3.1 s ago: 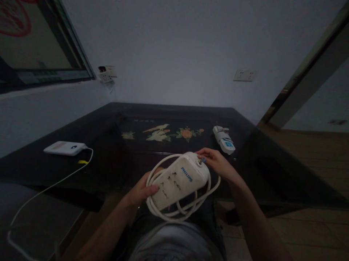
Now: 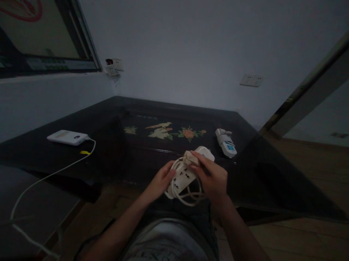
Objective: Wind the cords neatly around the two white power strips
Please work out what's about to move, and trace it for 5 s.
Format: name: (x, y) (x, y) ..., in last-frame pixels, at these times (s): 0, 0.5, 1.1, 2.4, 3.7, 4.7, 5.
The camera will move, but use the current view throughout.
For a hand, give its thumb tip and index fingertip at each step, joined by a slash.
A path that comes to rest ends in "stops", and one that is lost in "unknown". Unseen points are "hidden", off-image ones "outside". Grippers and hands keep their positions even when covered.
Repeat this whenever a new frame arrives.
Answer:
white Philips power strip with cord: (189, 173) (186, 165) (187, 164) (146, 128) (141, 131) stops
white power strip with blue sockets and cord: (226, 143) (226, 143) (226, 143) (226, 143) (224, 137) (184, 129) (185, 130)
left hand: (177, 167)/(182, 163) (172, 159)/(179, 157) (174, 159)/(182, 157) (146, 130)/(146, 131) (136, 131)/(128, 128) (186, 142)/(185, 141) (183, 139)/(183, 138)
right hand: (193, 165)/(190, 155) (194, 165)/(185, 160) (194, 168)/(185, 162) (194, 150)/(191, 151) (222, 134)/(224, 130) (177, 144)/(191, 128) (198, 136)/(203, 124)

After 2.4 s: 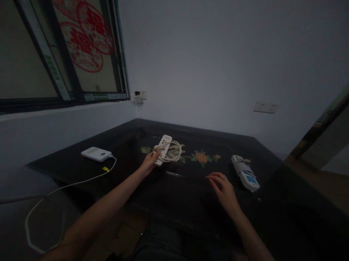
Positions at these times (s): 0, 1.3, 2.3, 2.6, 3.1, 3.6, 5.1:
white Philips power strip with cord: (162, 149) (156, 152) stops
white power strip with blue sockets and cord: (245, 173) (243, 165) (200, 154) (200, 155) (205, 164) (205, 166) (202, 155)
left hand: (162, 152)/(162, 152) (153, 152)/(145, 148) (200, 167)/(199, 166) (197, 164)/(198, 163) (201, 175)/(201, 172) (200, 173)/(200, 175) (193, 160)/(191, 158)
right hand: (209, 178)/(206, 178) (239, 162)/(241, 158) (191, 169)/(206, 153) (213, 162)/(218, 150) (213, 163)/(213, 156) (216, 162)/(213, 157) (198, 182)/(197, 168)

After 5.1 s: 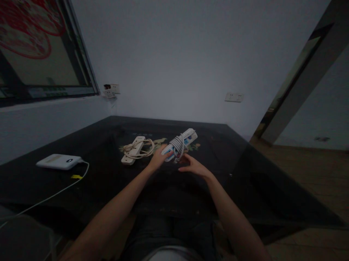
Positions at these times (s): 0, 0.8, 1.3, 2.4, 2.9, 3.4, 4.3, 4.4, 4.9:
white power strip with blue sockets and cord: (179, 145) (186, 159) (178, 148) (181, 154) (186, 161) (176, 146) (184, 154) (182, 148) (173, 145)
left hand: (173, 151)/(171, 150) (176, 162)/(173, 161) (172, 152)/(170, 153) (174, 156)/(171, 157) (174, 161)/(173, 161) unknown
right hand: (179, 171)/(177, 158) (215, 143)/(212, 144) (201, 151)/(198, 155) (203, 147)/(200, 152) (199, 149)/(198, 151) (191, 154)/(187, 158) unknown

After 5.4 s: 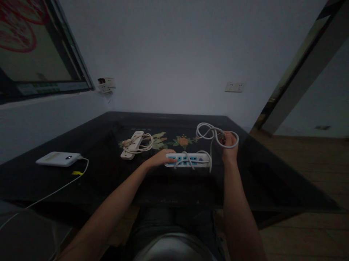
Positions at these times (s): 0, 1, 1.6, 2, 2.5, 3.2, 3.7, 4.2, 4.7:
white power strip with blue sockets and cord: (188, 159) (177, 144) (186, 157) (176, 140) (170, 139) (173, 139) (175, 140) (175, 142) (172, 137)
left hand: (177, 161)/(176, 160) (171, 148)/(169, 148) (173, 158)/(173, 158) (168, 144)/(168, 145) (165, 144)/(164, 145) (166, 144)/(165, 144) (169, 145)/(168, 143) (169, 148)/(167, 147) (166, 142)/(167, 143)
right hand: (226, 133)/(221, 135) (215, 136)/(216, 144) (206, 137)/(204, 142) (192, 154)/(191, 157) (196, 169)/(200, 176) (225, 162)/(221, 162) (197, 155)/(194, 155) (193, 143)/(191, 145) (197, 153)/(195, 153)

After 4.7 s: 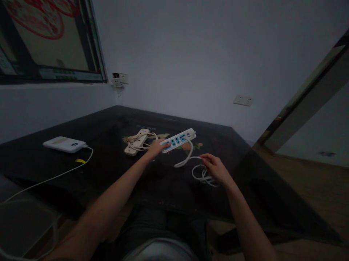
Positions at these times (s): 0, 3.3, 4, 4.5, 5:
white power strip with blue sockets and cord: (178, 140) (177, 155) stops
left hand: (172, 144)/(172, 145) (205, 162)/(201, 163) (170, 148)/(172, 146) (204, 176)/(205, 168) (209, 181)/(211, 180)
right hand: (201, 160)/(198, 160) (333, 129)/(333, 131) (216, 139)/(214, 137) outside/(326, 45) (253, 123)/(255, 125)

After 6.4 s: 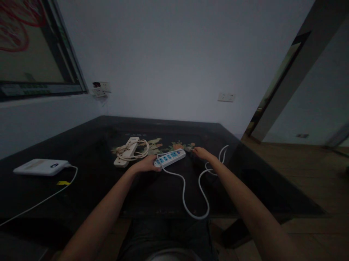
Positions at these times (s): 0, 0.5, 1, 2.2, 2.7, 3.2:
white power strip with blue sockets and cord: (170, 158) (171, 157) (168, 141) (170, 155) (173, 156) (175, 159)
right hand: (193, 150)/(194, 152) (173, 178)/(177, 174) (186, 154)/(188, 155) (184, 151)/(182, 154) (191, 148)/(193, 147) (251, 149)/(244, 149)

